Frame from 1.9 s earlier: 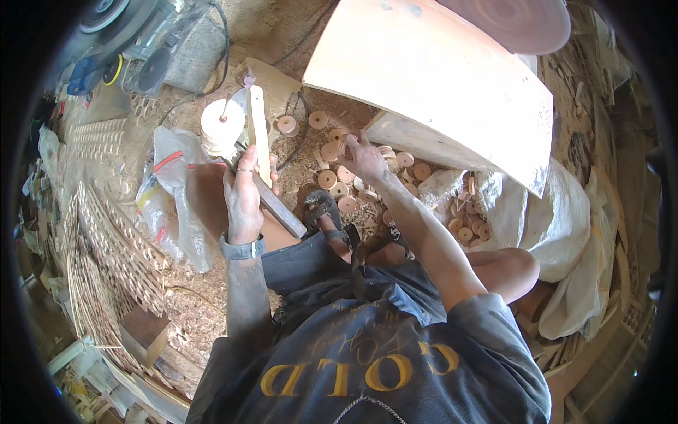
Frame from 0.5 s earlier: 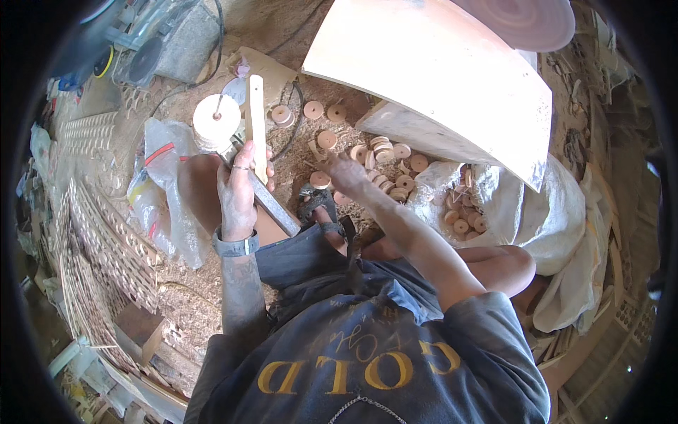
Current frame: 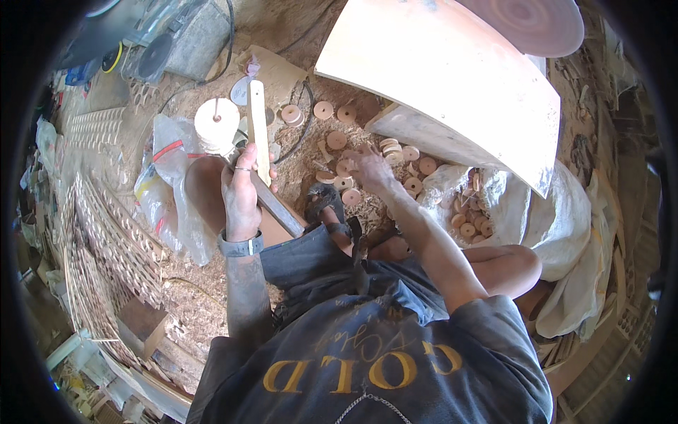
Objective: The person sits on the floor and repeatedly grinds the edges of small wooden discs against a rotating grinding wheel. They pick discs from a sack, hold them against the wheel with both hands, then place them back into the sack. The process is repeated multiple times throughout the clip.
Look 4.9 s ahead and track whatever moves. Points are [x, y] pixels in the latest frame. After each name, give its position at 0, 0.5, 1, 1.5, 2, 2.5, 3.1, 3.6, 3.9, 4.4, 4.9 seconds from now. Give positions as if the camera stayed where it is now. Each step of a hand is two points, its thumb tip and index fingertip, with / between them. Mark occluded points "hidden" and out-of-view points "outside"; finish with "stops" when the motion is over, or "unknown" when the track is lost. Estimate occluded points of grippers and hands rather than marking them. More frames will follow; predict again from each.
metal-handled spindle loaded with wooden discs: [224, 142] [215, 144] [227, 138] [227, 140] [231, 134] [271, 119] [341, 103] [410, 78] [466, 75] [451, 67] [453, 63]
flat wooden stick with a hole: [258, 129] [253, 132] [261, 126] [262, 129] [263, 124] [299, 114] [335, 111] [426, 120] [522, 139] [509, 144] [508, 132]
small stack of wooden discs: [347, 166] [348, 170] [375, 178] [501, 111] [494, 98] [482, 97] [431, 109] [456, 75] [508, 84] [490, 75] [493, 74]
left hand: [247, 144]/[264, 150] [243, 146]/[257, 153] [250, 145]/[268, 152] [254, 145]/[269, 152] [256, 144]/[270, 149] [298, 140]/[300, 150] [342, 135]/[328, 140] [416, 110]/[422, 129] [465, 101]/[453, 126] [444, 91]/[426, 123] [441, 82]/[423, 110]
right hand: [353, 171]/[347, 152] [358, 191]/[351, 178] [369, 189]/[368, 163] [494, 106]/[503, 95] [490, 91]/[497, 85] [472, 102]/[494, 76] [390, 128]/[465, 92] [417, 163]/[433, 124] [515, 175]/[517, 137] [528, 186]/[502, 147] [510, 164]/[498, 132]

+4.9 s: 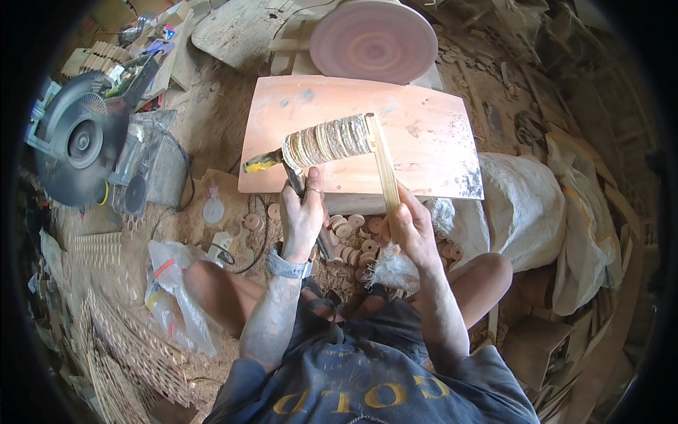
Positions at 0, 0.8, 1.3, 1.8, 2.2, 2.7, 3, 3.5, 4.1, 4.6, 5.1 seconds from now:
metal-handled spindle loaded with wooden discs: [320, 145] [390, 74] stops
flat wooden stick with a hole: [386, 173] [429, 82] stops
left hand: [315, 166]/[315, 193] [386, 91]/[382, 103] [390, 93]/[387, 102] [392, 95]/[392, 102] stops
right hand: [393, 199]/[384, 176] [424, 92]/[430, 82] [426, 90]/[431, 92] stops

